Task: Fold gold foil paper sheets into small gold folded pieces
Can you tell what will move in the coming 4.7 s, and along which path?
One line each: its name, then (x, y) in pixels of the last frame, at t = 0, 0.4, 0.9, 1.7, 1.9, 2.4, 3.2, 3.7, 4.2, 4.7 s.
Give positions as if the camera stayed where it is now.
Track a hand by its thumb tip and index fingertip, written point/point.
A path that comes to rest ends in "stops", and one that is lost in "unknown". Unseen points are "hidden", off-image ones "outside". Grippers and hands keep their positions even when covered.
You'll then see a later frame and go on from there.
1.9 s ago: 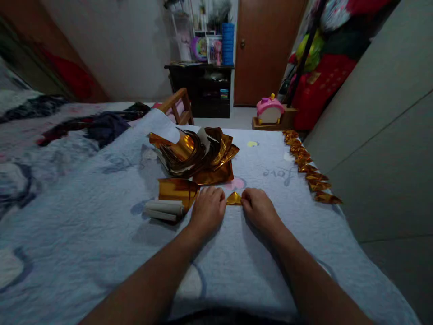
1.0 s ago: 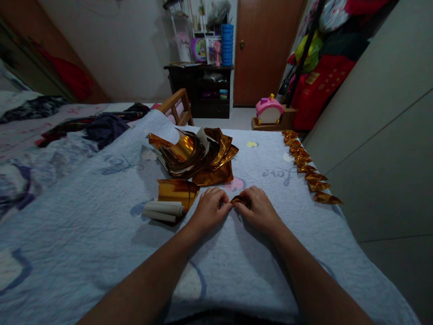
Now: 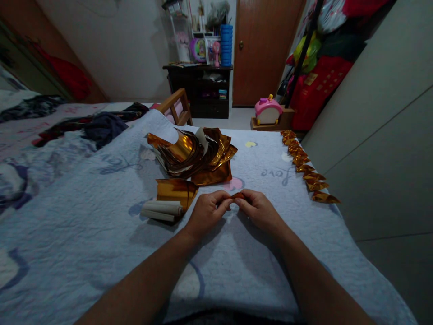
folded gold foil piece: (236, 197) (237, 194) (236, 196) (235, 194) (228, 189) (232, 192) (229, 193) (229, 194) (232, 195) (236, 192)
left hand: (232, 200)/(235, 205) (233, 199)/(233, 210) (235, 200)/(233, 211) (229, 194)/(226, 207) (223, 188)/(220, 201) (227, 191)/(225, 205) (233, 197)/(231, 205) (235, 201)/(234, 206) (237, 202)/(235, 208) (233, 200)/(228, 212)
right hand: (236, 199)/(235, 207) (236, 200)/(235, 207) (236, 201)/(234, 207) (244, 199)/(248, 206) (249, 192)/(251, 198) (237, 198)/(242, 204) (235, 198)/(237, 208) (236, 196)/(239, 209) (235, 200)/(236, 205) (241, 194)/(243, 201)

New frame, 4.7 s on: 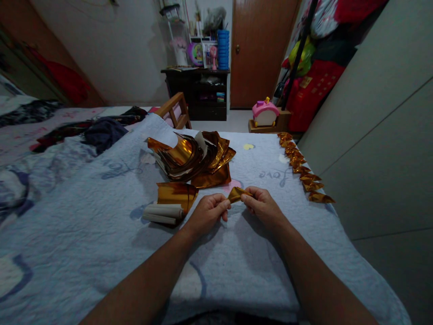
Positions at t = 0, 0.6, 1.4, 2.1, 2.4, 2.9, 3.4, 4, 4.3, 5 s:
folded gold foil piece: (235, 194) (236, 194) (233, 195) (231, 195) (230, 196) (230, 196) (231, 200) (234, 208) (233, 206) (235, 200)
left hand: (232, 202)/(228, 213) (234, 201)/(228, 211) (228, 201)/(221, 211) (231, 202)/(232, 189) (229, 199)/(232, 191) (227, 199)/(232, 190) (224, 200)/(233, 195) (233, 202)/(230, 203) (230, 198)/(226, 202) (228, 203)/(231, 197)
right hand: (240, 196)/(242, 202) (235, 200)/(237, 203) (250, 190)/(253, 192) (236, 201)/(237, 196) (234, 201)/(235, 199) (236, 200)/(235, 201) (239, 201)/(237, 203) (240, 202)/(242, 205) (238, 208)/(235, 202) (243, 201)/(242, 201)

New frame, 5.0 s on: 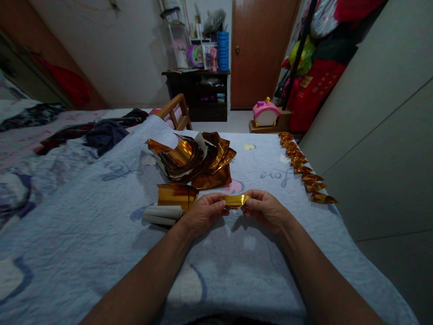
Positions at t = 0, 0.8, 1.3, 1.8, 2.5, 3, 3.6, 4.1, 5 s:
right hand: (244, 203)/(242, 202) (246, 207)/(242, 205) (247, 207)/(245, 207) (245, 206)/(245, 205) (246, 205)/(245, 205) (243, 205)/(244, 204) (243, 207)/(246, 204) (243, 208)/(246, 204) (245, 196)/(245, 192)

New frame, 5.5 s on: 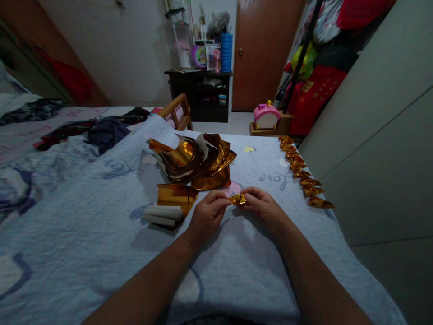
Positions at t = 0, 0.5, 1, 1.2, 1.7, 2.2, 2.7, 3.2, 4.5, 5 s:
folded gold foil piece: (238, 200) (241, 204) (245, 204) (246, 205) (272, 181) (282, 172) (281, 176) (280, 181) hidden (285, 184)
right hand: (242, 195)/(241, 196) (243, 198)/(242, 194) (255, 204)/(254, 204) (257, 202)/(255, 203) (280, 186)/(280, 183) (298, 184)/(302, 179) (269, 182)/(266, 175) (285, 184)/(285, 176) unknown

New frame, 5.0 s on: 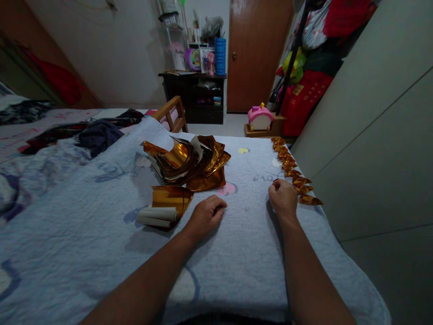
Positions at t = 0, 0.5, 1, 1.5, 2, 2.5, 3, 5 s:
folded gold foil piece: (277, 183) (282, 181) (279, 181) (283, 180) (287, 179) stops
left hand: (222, 209)/(226, 211) (222, 210)/(226, 211) (222, 210)/(226, 211) (223, 210)/(227, 212) (223, 211)/(227, 211) (219, 202)/(223, 203) (212, 197)/(217, 195) (180, 213)/(175, 208)
right hand: (275, 187)/(271, 186) (274, 188)/(274, 186) (268, 183)/(271, 172) (270, 184)/(274, 175) (251, 189)/(247, 186) (246, 192)/(243, 190) stops

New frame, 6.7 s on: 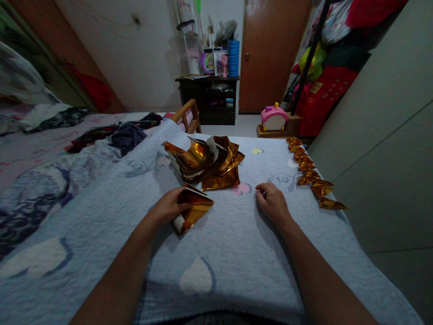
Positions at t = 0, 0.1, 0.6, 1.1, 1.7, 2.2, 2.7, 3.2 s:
small curled stack of gold foil sheets: (191, 209) (190, 210) (212, 213) (203, 208) (180, 201) stops
gold foil sheet with white back: hidden hidden (224, 196) (230, 195) (240, 205) (249, 212) (244, 201) (245, 202)
left hand: (196, 207)/(196, 197) (197, 205)/(197, 200) (208, 206)/(212, 204) (209, 198)/(205, 196) (184, 196)/(185, 188) (175, 184)/(167, 169) (242, 201)/(236, 186) (245, 214)/(246, 202)
right hand: (259, 192)/(255, 191) (258, 191)/(254, 191) (232, 208)/(227, 201) (245, 195)/(242, 198) (252, 191)/(251, 191) (254, 190)/(253, 191) (259, 189)/(258, 188) (252, 207)/(249, 199)

